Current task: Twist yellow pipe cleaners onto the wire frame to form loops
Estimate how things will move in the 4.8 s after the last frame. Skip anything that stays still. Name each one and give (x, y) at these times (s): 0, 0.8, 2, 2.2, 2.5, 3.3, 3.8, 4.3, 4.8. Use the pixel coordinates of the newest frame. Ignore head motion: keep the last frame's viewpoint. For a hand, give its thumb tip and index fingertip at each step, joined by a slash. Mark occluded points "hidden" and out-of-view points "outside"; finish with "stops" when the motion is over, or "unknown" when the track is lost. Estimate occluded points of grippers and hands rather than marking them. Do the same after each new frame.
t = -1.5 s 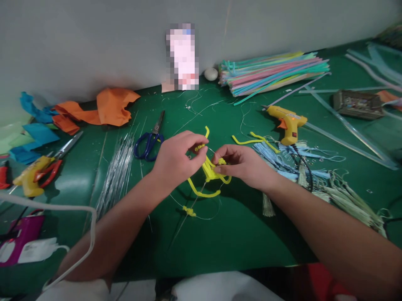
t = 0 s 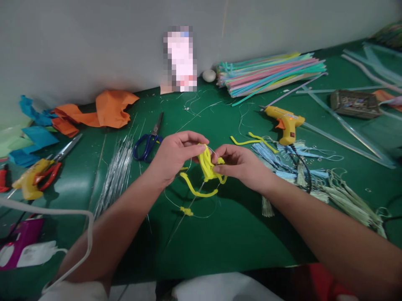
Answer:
wire frame with yellow pipe cleaners: (202, 180) (201, 181) (204, 183) (204, 184) (204, 182) (203, 180) (205, 180) (209, 178) (211, 179)
left hand: (209, 147)/(207, 143) (211, 151)/(206, 150) (209, 154)/(207, 150) (208, 155)/(209, 151) (206, 159)/(208, 156) (206, 155)/(205, 154) (205, 151)/(204, 150) (205, 146)/(200, 150) (206, 148)/(201, 150)
right hand: (213, 171)/(215, 164) (211, 173)/(213, 165) (212, 172)/(210, 156) (212, 173)/(209, 153) (211, 171)/(208, 146) (212, 162)/(206, 152) (215, 160)/(211, 155) (217, 154)/(215, 151) (218, 156)/(215, 150)

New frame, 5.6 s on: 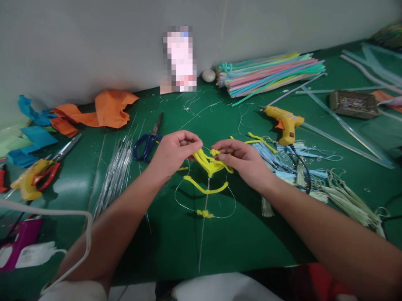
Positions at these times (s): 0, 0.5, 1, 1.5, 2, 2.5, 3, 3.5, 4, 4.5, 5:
left hand: (205, 144)/(202, 144) (209, 154)/(206, 149) (210, 152)/(207, 145) (210, 156)/(208, 143) (214, 157)/(213, 147) (214, 158)/(214, 149) (213, 160)/(214, 148) (212, 163)/(209, 164) (210, 165)/(205, 167) (212, 166)/(208, 170) (204, 163)/(204, 170)
right hand: (216, 156)/(213, 149) (215, 154)/(213, 149) (215, 158)/(211, 155) (217, 156)/(211, 154) (218, 154)/(212, 152) (217, 153)/(213, 151) (217, 153)/(211, 151) (215, 155)/(211, 153) stops

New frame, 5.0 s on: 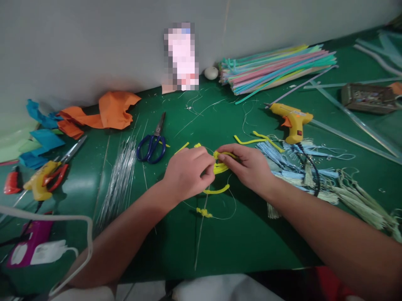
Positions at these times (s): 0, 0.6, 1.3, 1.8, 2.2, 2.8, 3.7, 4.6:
left hand: (208, 164)/(208, 171) (208, 162)/(210, 165) (217, 169)/(208, 172) (212, 165)/(214, 168) (216, 162)/(203, 129) (221, 166)/(219, 147) (222, 168)/(220, 150) (216, 157)/(212, 147)
right hand: (220, 156)/(215, 155) (221, 155)/(217, 153) (223, 157)/(216, 156) (223, 155)/(217, 154) (225, 154)/(220, 152) (225, 156)/(220, 153) (224, 155)/(219, 154) (228, 154)/(225, 154)

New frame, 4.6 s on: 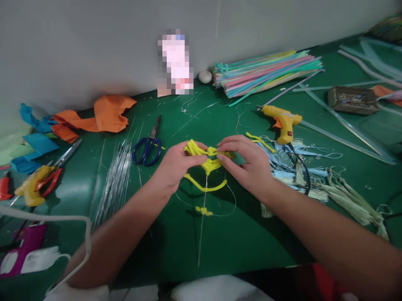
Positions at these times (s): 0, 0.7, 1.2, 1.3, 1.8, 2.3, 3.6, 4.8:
wire frame with yellow pipe cleaners: (207, 176) (205, 177) (200, 166) (202, 168) (211, 174) stops
left hand: (209, 158)/(206, 149) (208, 151)/(204, 150) (192, 139)/(188, 138) (194, 141)/(190, 139) (209, 156)/(204, 145) (208, 157)/(203, 147) (199, 144)/(205, 148) (202, 144)/(201, 150)
right hand: (221, 156)/(218, 156) (215, 164)/(214, 149) (216, 155)/(221, 162) (208, 163)/(211, 162) (211, 165)/(212, 159) (214, 165)/(214, 152) (216, 160)/(220, 154) (215, 161)/(219, 155)

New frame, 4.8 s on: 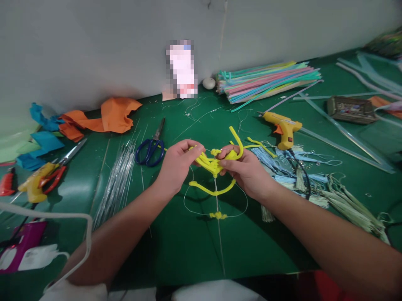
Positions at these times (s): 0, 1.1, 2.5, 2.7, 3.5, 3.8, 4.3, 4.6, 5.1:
left hand: (205, 146)/(204, 152) (214, 150)/(212, 160) (204, 146)/(201, 146) (204, 147)/(198, 147) (209, 152)/(205, 151) (212, 155)/(206, 157) (213, 154)/(210, 156) (213, 156)/(211, 156) (211, 155)/(207, 153)

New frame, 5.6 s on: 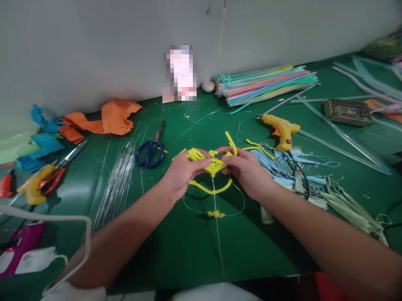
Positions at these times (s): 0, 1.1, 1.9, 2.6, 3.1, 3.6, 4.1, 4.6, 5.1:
left hand: (213, 160)/(209, 158) (210, 157)/(208, 152) (194, 147)/(202, 150) (201, 147)/(200, 147) (207, 151)/(204, 154) (209, 154)/(205, 155) (209, 161)/(204, 162) (217, 172)/(220, 155) (214, 170)/(218, 162)
right hand: (220, 159)/(218, 153) (224, 149)/(218, 152) (237, 140)/(228, 143) (215, 161)/(216, 170) (216, 162)/(216, 168) (216, 162)/(215, 157) (216, 163)/(215, 160) (219, 158)/(221, 159) (217, 161)/(217, 157)

